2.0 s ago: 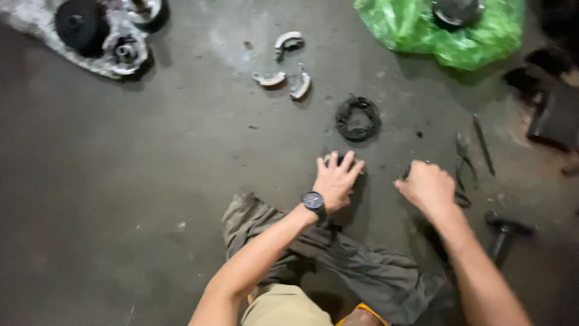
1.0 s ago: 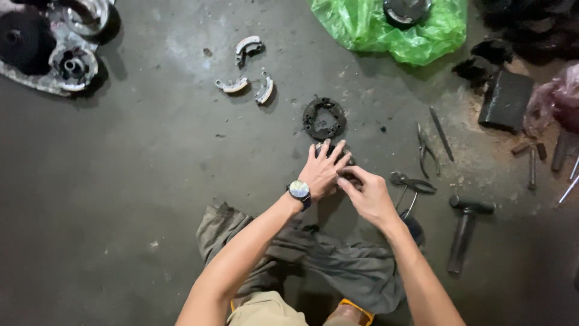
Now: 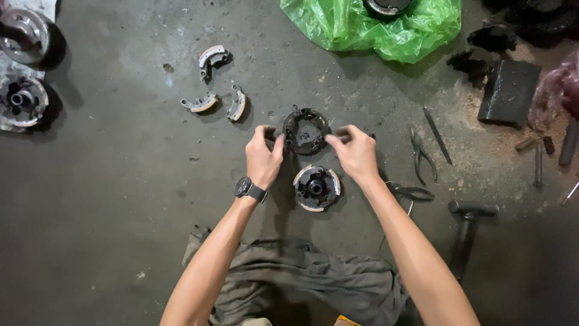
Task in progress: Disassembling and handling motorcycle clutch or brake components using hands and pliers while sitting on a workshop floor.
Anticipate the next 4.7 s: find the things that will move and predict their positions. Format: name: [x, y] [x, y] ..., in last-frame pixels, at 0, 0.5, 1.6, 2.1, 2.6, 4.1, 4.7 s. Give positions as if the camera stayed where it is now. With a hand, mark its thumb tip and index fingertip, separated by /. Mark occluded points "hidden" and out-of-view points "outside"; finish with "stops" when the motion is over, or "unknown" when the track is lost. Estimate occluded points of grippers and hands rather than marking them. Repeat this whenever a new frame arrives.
round clutch assembly with pale shoes: [317, 188] [317, 188] [323, 183] [324, 185] [322, 184] [325, 176] [325, 176]
slip-joint pliers: [409, 192] [409, 192] [409, 192] [409, 192] [409, 192] [384, 192] [335, 190]
left hand: [281, 135]/[269, 127] [287, 136]/[278, 136] [301, 198]/[304, 190] [301, 195]/[300, 190] [295, 191]/[293, 184] [308, 171]/[309, 163] [318, 179]/[317, 175]
right hand: [331, 136]/[339, 130] [338, 161]/[342, 157] [322, 112]/[327, 103] [352, 126]/[354, 117] [335, 195]/[337, 188] [375, 194]/[371, 196] [336, 193]/[334, 197]

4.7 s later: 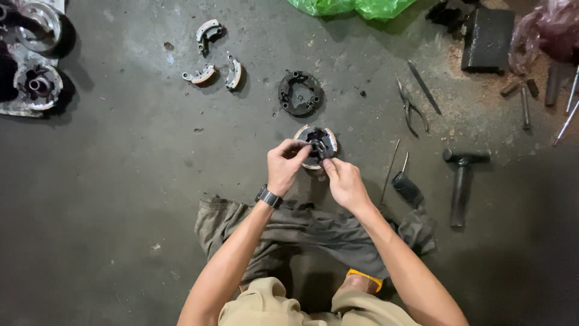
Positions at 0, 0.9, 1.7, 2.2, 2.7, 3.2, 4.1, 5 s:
round clutch assembly with pale shoes: [316, 146] [316, 146] [316, 146] [316, 146] [317, 148] [320, 162] stops
slip-joint pliers: [325, 158] [324, 159] [343, 154] [343, 158] [347, 143] [362, 159] [343, 157] [345, 158]
left hand: [308, 148]/[307, 145] [315, 154]/[310, 151] [316, 158]/[321, 158] [320, 160]/[323, 161] [301, 145]/[297, 142] [312, 137]/[308, 136] [317, 143]/[317, 136] [319, 146]/[317, 136]
right hand: [326, 160]/[325, 166] [323, 164]/[329, 174] [334, 159]/[330, 161] [335, 160]/[334, 169] [344, 149]/[340, 149] [364, 162]/[358, 165] [345, 148]/[342, 147] [339, 146]/[337, 150]

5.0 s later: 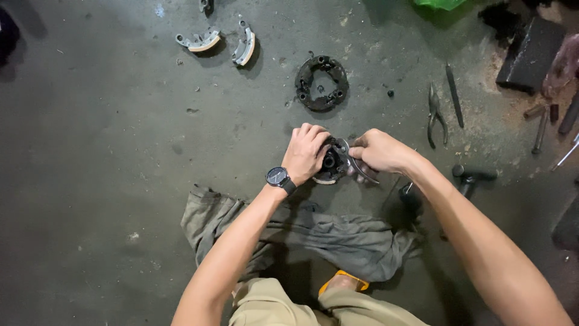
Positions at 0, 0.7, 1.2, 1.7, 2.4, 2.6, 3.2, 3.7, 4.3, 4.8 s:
round clutch assembly with pale shoes: [328, 161] [329, 162] [331, 163] [329, 163] [328, 161] [328, 160] [334, 164] [342, 172] [348, 156] [348, 156]
slip-joint pliers: [352, 160] [353, 157] [354, 159] [353, 161] [353, 157] [352, 156] [358, 144] [346, 129] [394, 150] [362, 156]
left hand: [328, 148]/[328, 136] [330, 150]/[331, 140] [330, 150]/[332, 140] [330, 150]/[332, 141] [328, 149]/[330, 138] [328, 148]/[330, 137] [330, 170]/[322, 130] [315, 167]/[324, 132] [294, 91]/[299, 80] [301, 79]/[303, 75]
right hand: [351, 151]/[346, 153] [350, 149]/[358, 163] [352, 148]/[361, 163] [350, 152]/[353, 160] [347, 149]/[356, 162] [348, 148]/[358, 162] [355, 143]/[359, 143] [347, 133]/[350, 138] [380, 153]/[375, 149] [349, 160]/[344, 157]

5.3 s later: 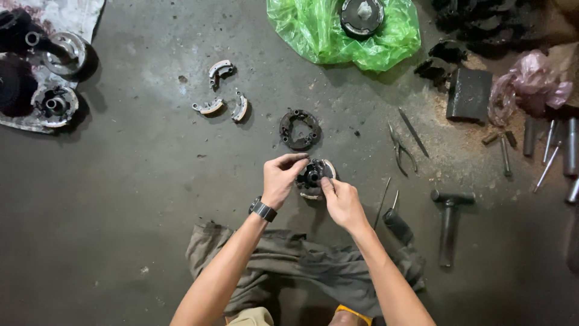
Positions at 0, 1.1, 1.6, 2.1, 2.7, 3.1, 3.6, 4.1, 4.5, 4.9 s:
slip-joint pliers: [326, 183] [326, 179] [345, 174] [346, 179] [350, 179] [349, 202] [344, 190] stops
left hand: [305, 161]/[306, 155] [319, 173]/[313, 169] [319, 176]/[324, 178] [318, 179]/[320, 184] [304, 175]/[302, 172] [317, 169]/[314, 168] [319, 168]/[315, 167] [318, 172]/[316, 167] [317, 176]/[318, 167] [319, 178]/[320, 168]
right hand: [324, 178]/[328, 189] [326, 181]/[329, 193] [333, 180]/[330, 181] [340, 181]/[333, 186] [345, 184]/[347, 184] [349, 204]/[352, 214] [342, 187]/[341, 188] [342, 178]/[336, 183] [338, 179]/[336, 189] [337, 176]/[338, 187]

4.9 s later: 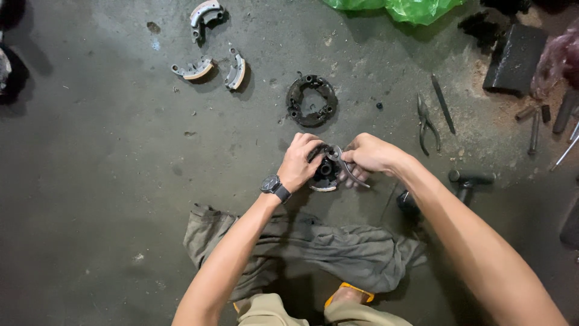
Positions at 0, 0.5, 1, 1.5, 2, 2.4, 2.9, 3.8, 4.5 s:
round clutch assembly with pale shoes: [326, 168] [324, 171] [326, 171] [326, 171] [325, 171] [324, 170] [328, 174] [341, 181] [341, 181]
slip-joint pliers: [346, 167] [346, 169] [349, 167] [345, 170] [346, 167] [345, 164] [348, 161] [412, 150] [357, 151]
left hand: [322, 155]/[323, 144] [321, 157]/[322, 145] [322, 158]/[324, 145] [322, 158]/[323, 146] [321, 157]/[323, 145] [320, 156]/[322, 143] [323, 161]/[318, 137] [296, 107]/[302, 103] [312, 113]/[310, 110]
right hand: [344, 154]/[343, 165] [343, 155]/[344, 167] [342, 156]/[346, 169] [341, 159]/[342, 172] [340, 156]/[347, 170] [340, 155]/[345, 169] [344, 149]/[348, 164] [387, 154]/[381, 151] [352, 159]/[338, 159]

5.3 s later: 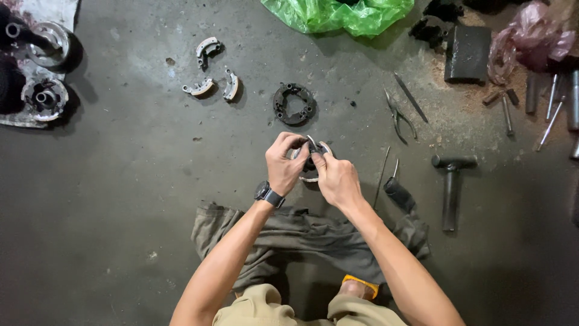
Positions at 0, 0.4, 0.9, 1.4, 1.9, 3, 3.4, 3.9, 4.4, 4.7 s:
slip-joint pliers: [318, 151] [319, 152] [337, 171] [356, 147] [356, 148] [353, 159] [341, 160] [336, 165] [337, 161] [336, 159]
left hand: [306, 144]/[303, 137] [310, 145]/[306, 140] [301, 158]/[302, 149] [297, 157]/[290, 156] [296, 143]/[299, 144] [315, 139]/[311, 138] [314, 152]/[315, 143] stops
right hand: [316, 154]/[321, 149] [319, 154]/[322, 164] [337, 172]/[330, 180] [350, 149]/[344, 151] [350, 150]/[345, 153] [350, 163]/[343, 171] [340, 159]/[338, 167] [335, 154]/[333, 165] [328, 150]/[336, 164] [329, 152]/[336, 165]

